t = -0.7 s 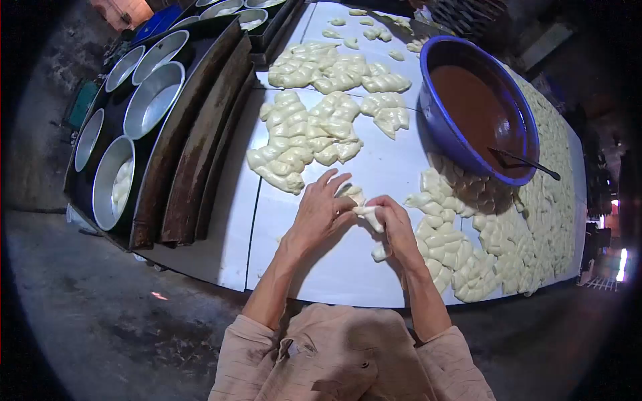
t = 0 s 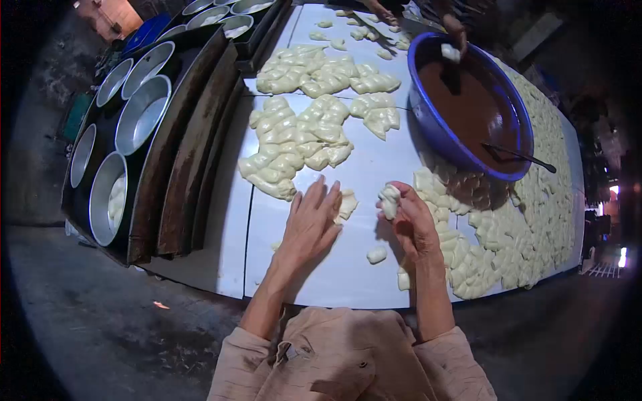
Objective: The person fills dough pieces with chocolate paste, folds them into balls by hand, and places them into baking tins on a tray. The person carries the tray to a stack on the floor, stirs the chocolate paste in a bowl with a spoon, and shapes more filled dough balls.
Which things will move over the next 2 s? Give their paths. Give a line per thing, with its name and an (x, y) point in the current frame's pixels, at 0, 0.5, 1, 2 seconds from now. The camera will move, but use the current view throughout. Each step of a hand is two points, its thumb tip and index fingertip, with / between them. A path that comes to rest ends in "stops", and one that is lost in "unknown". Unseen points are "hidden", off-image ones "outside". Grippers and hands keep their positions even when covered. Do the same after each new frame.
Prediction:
pale dough piece: (389, 200) (385, 209) (428, 202) (447, 179)
left hand: (342, 228)/(337, 186) (373, 215)/(371, 195) (449, 224)/(410, 164) (435, 184)/(445, 181)
right hand: (398, 200)/(392, 186) (391, 213)/(397, 203) (443, 195)/(438, 185) (459, 159)/(454, 152)

